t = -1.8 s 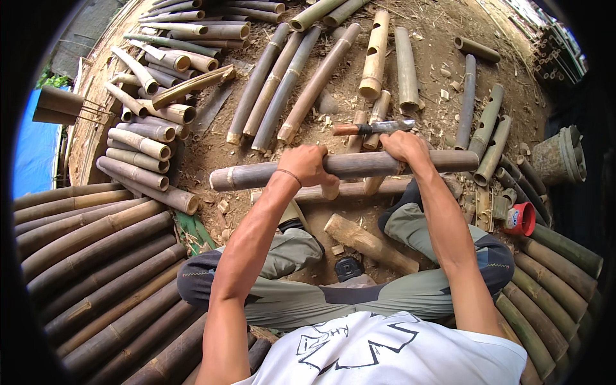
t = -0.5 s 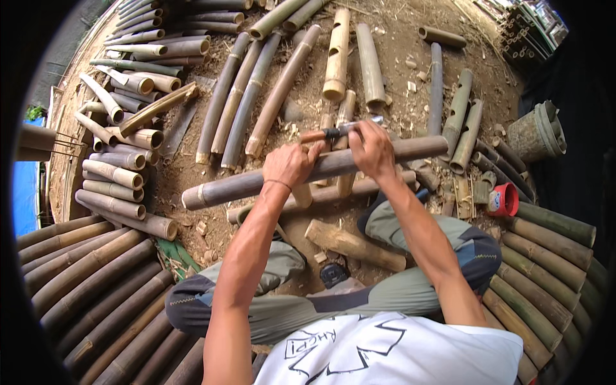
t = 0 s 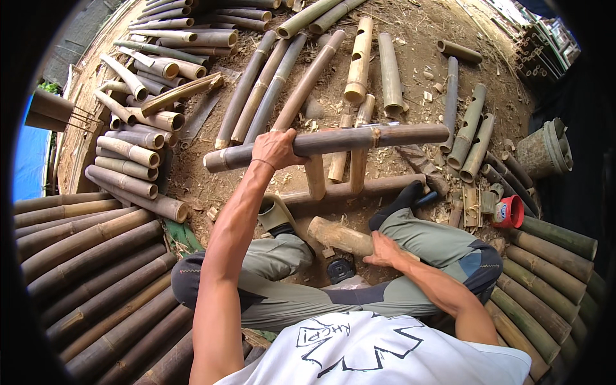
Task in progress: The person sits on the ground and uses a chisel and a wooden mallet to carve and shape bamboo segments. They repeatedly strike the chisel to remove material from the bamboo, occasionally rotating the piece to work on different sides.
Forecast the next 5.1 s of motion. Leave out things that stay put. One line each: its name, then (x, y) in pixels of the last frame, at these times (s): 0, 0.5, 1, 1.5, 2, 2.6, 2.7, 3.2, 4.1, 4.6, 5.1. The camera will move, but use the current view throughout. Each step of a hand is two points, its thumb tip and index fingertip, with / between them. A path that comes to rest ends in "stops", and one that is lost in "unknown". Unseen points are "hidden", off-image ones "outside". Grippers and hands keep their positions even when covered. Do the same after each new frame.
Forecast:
bamboo frame with two rungs: (329, 146) (317, 141) (312, 143) (312, 147) (329, 149) (344, 206) (351, 224) (353, 213) (348, 232) (351, 154) (355, 145)
thick wooden club mallet: (358, 243) (340, 135) (311, 113) (319, 139) (402, 124) (440, 178) (459, 178) (470, 191) (457, 235) (442, 176) (414, 132)
left hand: (308, 163)/(292, 141) (309, 153)/(288, 131) (308, 154)/(288, 134) (309, 159)/(290, 137) (310, 167)/(288, 143) (313, 226)/(317, 196) (313, 243)/(326, 211) (306, 234)/(326, 201) (320, 241)/(327, 224) (328, 168)/(325, 145) (330, 157)/(323, 140)
right hand: (367, 259)/(376, 238) (326, 128)/(353, 92) (301, 110)/(323, 86) (307, 127)/(328, 96) (389, 125)/(405, 94) (429, 163)/(427, 141) (449, 166)/(447, 145) (463, 191)/(463, 171) (461, 241)/(466, 212) (433, 191)/(457, 154) (393, 137)/(418, 104)

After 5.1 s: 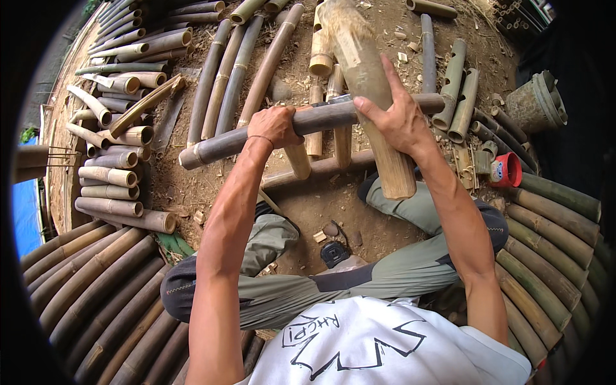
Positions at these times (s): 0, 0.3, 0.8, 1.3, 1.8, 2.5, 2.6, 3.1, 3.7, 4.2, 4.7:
bamboo frame with two rungs: (321, 123) (310, 126) (307, 128) (313, 132) (311, 131) (155, 129) (138, 139) (136, 168) stops
thick wooden club mallet: (373, 101) (375, 119) (381, 122) (375, 126) (370, 110) (541, 158) (544, 178) (491, 200) (457, 186) (458, 201) (453, 196)
long reddish-brown bamboo pole: (269, 65) (269, 65) (269, 65) (269, 65) (269, 65) (269, 65) (269, 65) (269, 65) (269, 65) (271, 57) (324, 44)
dark wooden log block: (390, 130) (390, 130) (390, 130) (390, 130) (390, 130) (390, 130) (390, 130) (390, 130) (390, 130) (390, 130) (425, 119)
left hand: (297, 140)/(287, 123) (299, 130)/(278, 115) (260, 61)/(248, 90) (314, 139)/(307, 112) (304, 139)/(310, 112) (149, 157)/(135, 148) (136, 169)/(122, 165) (191, 111)/(193, 94) (573, 253)/(565, 270) (252, 115)/(235, 105) (316, 103)/(310, 105)
right hand: (356, 109)/(382, 67) (360, 115)/(378, 79) (366, 119)/(382, 84) (361, 119)/(380, 84) (359, 110)/(380, 74) (551, 170)/(547, 150) (550, 186)/(550, 171) (486, 218)/(508, 209) (447, 210)/(466, 200) (449, 219)/(468, 207) (421, 184)/(416, 173)

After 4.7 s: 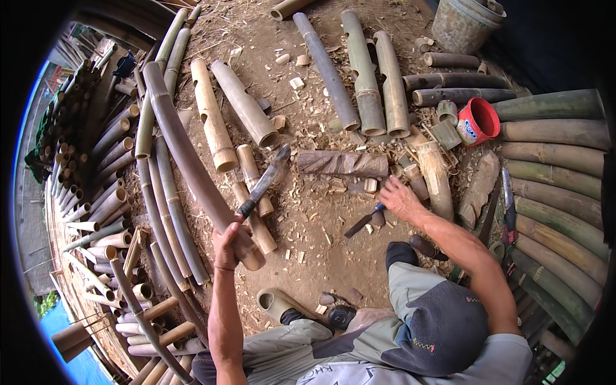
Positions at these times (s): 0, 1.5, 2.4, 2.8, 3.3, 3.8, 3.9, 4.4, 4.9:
machete with wooden handle: (262, 188) (262, 188) (262, 188) (261, 195) (423, 137) (472, 138) (449, 153) (362, 161) (354, 161)
long reddish-brown bamboo pole: (195, 168) (348, 208) (343, 183) (336, 172) stops
short tan bamboo piece: (255, 219) (255, 219) (255, 219) (255, 219) (251, 211) (240, 222) stops
short greenish bamboo piece with node: (253, 178) (253, 178) (253, 178) (253, 178) (253, 178) (253, 178) (253, 178) (258, 182) (292, 202)
dark wooden log block: (343, 164) (336, 181) stops
left hand: (231, 223)/(236, 216) (365, 216)/(343, 215) (346, 204)/(332, 202) (251, 234)/(243, 234) (279, 231)/(253, 222) (254, 249)/(249, 248) (254, 244)/(239, 246) (268, 205)/(272, 199) (287, 182)/(284, 178)
right hand: (396, 201)/(384, 192) (446, 291)/(454, 277) (417, 258)/(421, 240) (328, 240)/(327, 219) (418, 153)/(402, 149) (469, 149)/(462, 149) (437, 172)/(440, 167) (378, 195)/(387, 176) (320, 247)/(320, 214)

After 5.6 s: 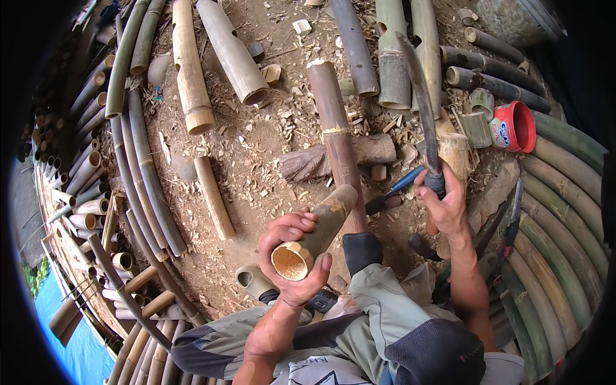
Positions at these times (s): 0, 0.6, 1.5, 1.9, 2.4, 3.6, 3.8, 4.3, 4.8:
thick wooden club mallet: (454, 168) (454, 168) (454, 168) (454, 168) (454, 168) (454, 168) (454, 168) (454, 168) (448, 183)
machete with wooden handle: (427, 135) (441, 147) (432, 160) (425, 164) (422, 166) (486, 249) (486, 241) (414, 222) (216, 161)
short greenish bamboo piece with node: (318, 229) (302, 194) (314, 223) (312, 224) (313, 226) (328, 262) (327, 260) (262, 255) (262, 255)
left hand: (331, 255)/(291, 229) (307, 220)/(260, 186) (324, 250)/(281, 223) (321, 247)/(278, 224) (329, 244)/(282, 225) (326, 293)/(310, 272) (327, 290)/(310, 272) (382, 233)/(383, 208) (244, 189)/(240, 186)
right hand: (423, 185)/(424, 159) (440, 185)/(437, 164) (438, 191)/(435, 190) (437, 197)/(433, 195) (452, 164)/(452, 158) (496, 243)/(500, 242) (494, 242)/(495, 239) (402, 250)/(445, 190) (436, 221)/(464, 202)

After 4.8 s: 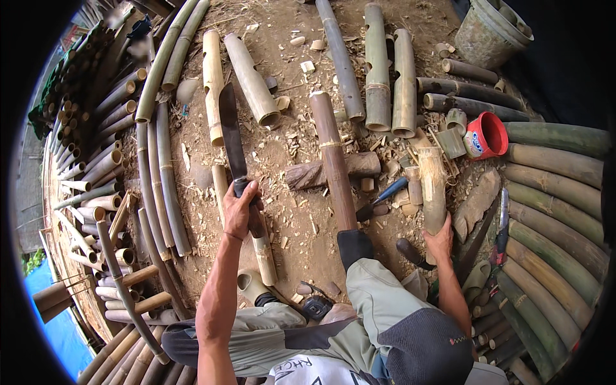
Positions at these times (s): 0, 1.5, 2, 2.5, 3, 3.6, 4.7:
thick wooden club mallet: (433, 197) (349, 166) (372, 140) (389, 135) (429, 149) (416, 152) (360, 234)
machete with wooden handle: (237, 159) (293, 186) (298, 185) (291, 186) (304, 203) (304, 222) (301, 215)
left hand: (256, 183)/(253, 184) (283, 191)/(264, 196) (283, 193)/(264, 197) (281, 193)/(257, 196) (285, 218)/(274, 213) (279, 232)/(275, 227) (277, 223)/(272, 221)
right hand: (424, 232)/(449, 212) (378, 205)/(381, 154) (389, 185)/(403, 133) (388, 189)/(413, 140) (417, 203)/(438, 165) (413, 206)/(432, 162) (393, 232)/(370, 208)

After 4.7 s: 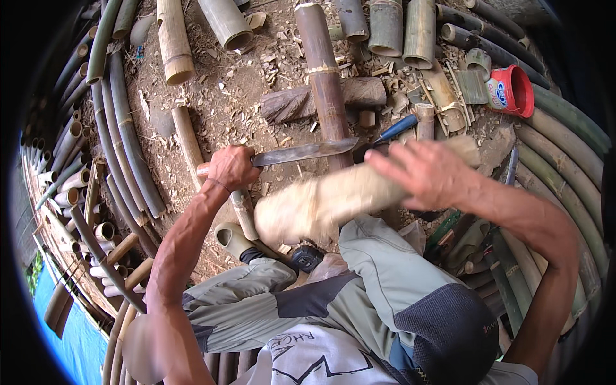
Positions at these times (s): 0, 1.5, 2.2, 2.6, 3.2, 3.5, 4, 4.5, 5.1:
thick wooden club mallet: (361, 191) (451, 97) (344, 74) (385, 67) (362, 162) (371, 155) (468, 122) (451, 129) (451, 129)
machete with wooden handle: (284, 155) (282, 119) (282, 118) (279, 151) (278, 147) (270, 140) (233, 102) (251, 119) (251, 119)
dark curved-handle carving knife: (415, 205) (415, 205) (415, 205) (415, 205) (415, 205) (415, 205) (415, 205) (472, 175) (535, 136)
left hand: (255, 168)/(249, 165) (264, 128)/(233, 135) (264, 127)/(228, 141) (257, 163)/(244, 150) (255, 160)/(247, 152) (263, 154)/(249, 150) (257, 133)/(245, 117) outside (309, 186)/(314, 183)
right hand: (401, 189)/(376, 159) (432, 161)/(465, 103) (378, 133)/(392, 66) (394, 134)/(429, 67) (399, 160)/(370, 142) (407, 163)/(385, 124) (457, 153)/(487, 137) (421, 205)/(428, 190) (541, 130)/(532, 127)

